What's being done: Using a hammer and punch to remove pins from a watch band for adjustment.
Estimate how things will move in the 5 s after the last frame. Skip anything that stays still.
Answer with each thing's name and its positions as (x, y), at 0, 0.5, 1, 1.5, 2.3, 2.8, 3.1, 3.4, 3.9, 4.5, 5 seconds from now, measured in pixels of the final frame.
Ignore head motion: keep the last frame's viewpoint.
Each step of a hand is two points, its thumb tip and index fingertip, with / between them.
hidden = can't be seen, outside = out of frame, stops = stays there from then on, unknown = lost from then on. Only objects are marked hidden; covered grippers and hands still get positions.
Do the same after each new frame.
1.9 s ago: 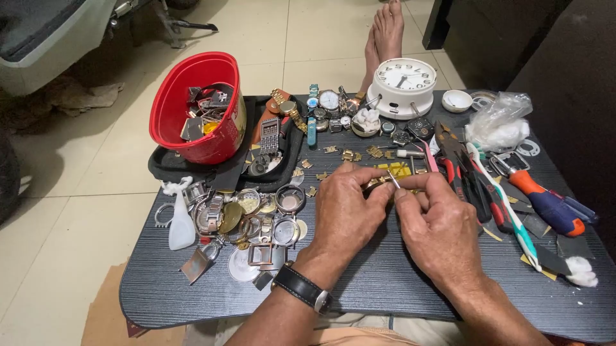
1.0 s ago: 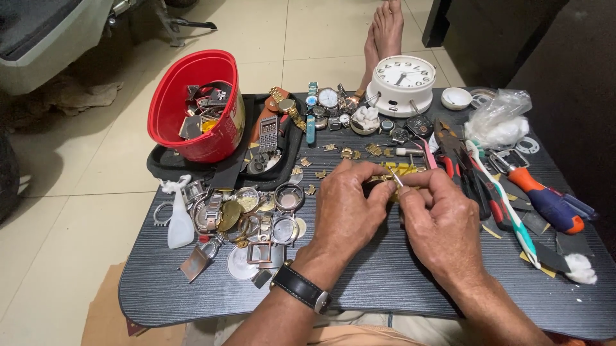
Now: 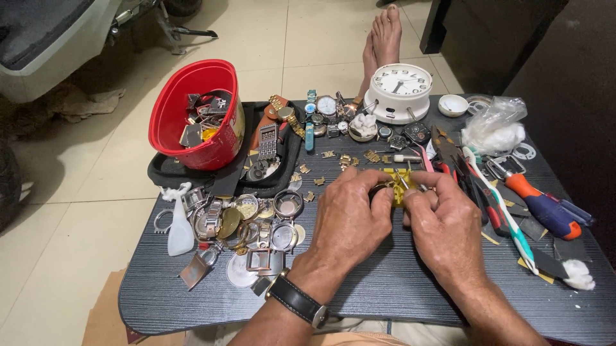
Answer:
thin metal pin punch: (404, 184) (402, 185) (398, 185) (399, 185) (407, 187) (405, 189) (410, 177) (400, 184) (391, 194) stops
right hand: (413, 196)/(412, 184) (410, 198)/(405, 187) (407, 201)/(402, 190) (406, 201)/(404, 190) (400, 200)/(405, 185) (397, 201)/(408, 186) (421, 195)/(415, 178) (400, 209)/(399, 196) (391, 212)/(395, 200) (391, 211)/(392, 198) (390, 215)/(389, 202)

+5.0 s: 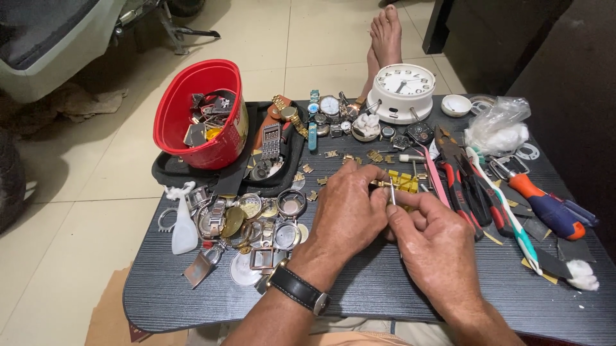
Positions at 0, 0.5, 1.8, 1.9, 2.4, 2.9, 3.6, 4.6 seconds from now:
right hand: (392, 215)/(391, 201) (392, 214)/(392, 199) (392, 214)/(393, 201) (395, 212)/(397, 201) (399, 213)/(399, 204) (397, 213)/(396, 206) (397, 213)/(394, 208) (403, 208)/(404, 200)

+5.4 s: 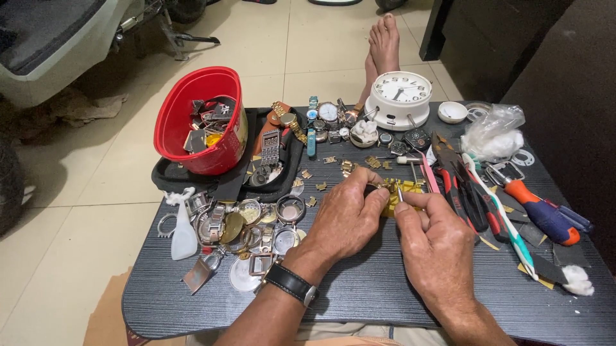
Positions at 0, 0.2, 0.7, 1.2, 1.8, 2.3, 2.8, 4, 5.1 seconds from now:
thin metal pin punch: (399, 194) (402, 191) (401, 193) (401, 198) (415, 187) (408, 178) (393, 185) stops
gold metal-band watch: (376, 185) (373, 181) (370, 177) (373, 181) (374, 186) (366, 182) (359, 183) (379, 195) (366, 187)
yellow slotted band holder block: (401, 191) (401, 191) (401, 191) (401, 191) (398, 199) (392, 193) (379, 194) (388, 194) (381, 191)
left hand: (380, 194)/(377, 190) (376, 189)/(377, 189) (373, 181)/(376, 186) (375, 186)/(380, 189) (381, 192)/(384, 189) (372, 188)/(377, 186) (366, 188)/(371, 185) (379, 201)/(385, 192) (371, 192)/(375, 183)
right hand: (404, 211)/(402, 204) (404, 211)/(404, 201) (402, 211)/(404, 201) (405, 212)/(397, 189) (409, 208)/(419, 187) (408, 197)/(414, 182) (389, 201)/(394, 185) (405, 203)/(403, 193) (395, 201)/(398, 192)

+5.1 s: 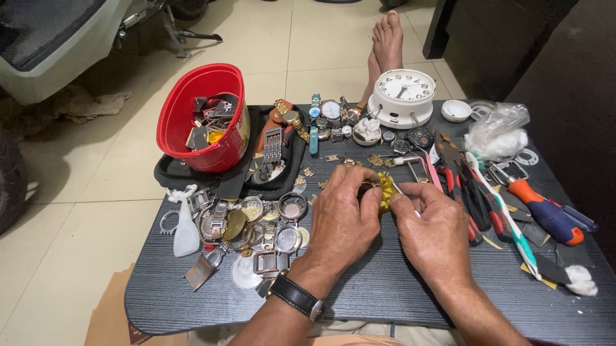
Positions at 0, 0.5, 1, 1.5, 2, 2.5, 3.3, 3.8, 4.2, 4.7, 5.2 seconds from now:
thin metal pin punch: (397, 187) (396, 187) (396, 187) (397, 188) (394, 185) (386, 187) (379, 186) (381, 191) stops
left hand: (374, 192)/(378, 182) (373, 194)/(374, 182) (365, 190)/(369, 175) (359, 194)/(364, 173) (362, 197)/(369, 182) stops
right hand: (398, 201)/(401, 192) (399, 200)/(401, 196) (400, 202)/(402, 197) (401, 202)/(402, 193) (394, 201)/(399, 186) (390, 200)/(390, 195) (385, 203)/(384, 202) stops

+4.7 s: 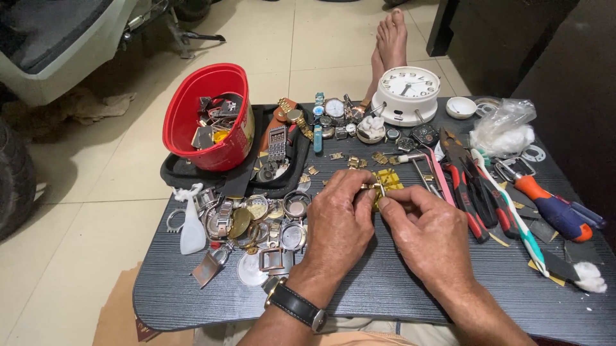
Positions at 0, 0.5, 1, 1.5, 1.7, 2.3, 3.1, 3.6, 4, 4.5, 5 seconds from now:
thin metal pin punch: (383, 191) (382, 190) (391, 209) (411, 208) (417, 191) (398, 194) (394, 190) (389, 190) (388, 192) (419, 180) (412, 186)
right hand: (386, 206)/(386, 203) (386, 204)/(385, 201) (397, 213)/(411, 173) (421, 203)/(438, 199) (436, 188)/(449, 191) (420, 211)/(420, 202) (411, 214)/(409, 210) (402, 216)/(400, 212) (401, 219)/(397, 216) (422, 214)/(422, 196) (410, 198)/(412, 182)

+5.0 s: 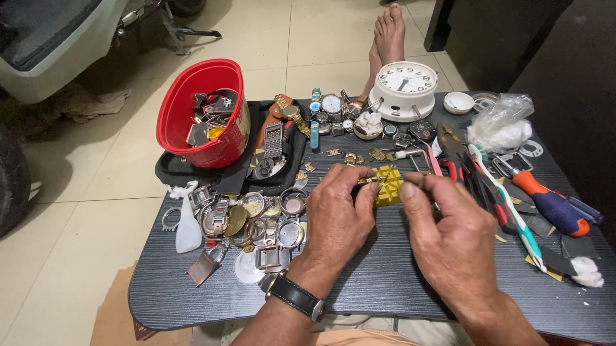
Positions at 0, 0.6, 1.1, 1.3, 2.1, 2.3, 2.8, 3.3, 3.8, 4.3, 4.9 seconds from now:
thin metal pin punch: (409, 181) (385, 181) (385, 184) stops
right hand: (407, 192)/(409, 176) (394, 205)/(398, 199) (395, 209)/(395, 209) (395, 209)/(396, 211) (397, 211)/(396, 214) stops

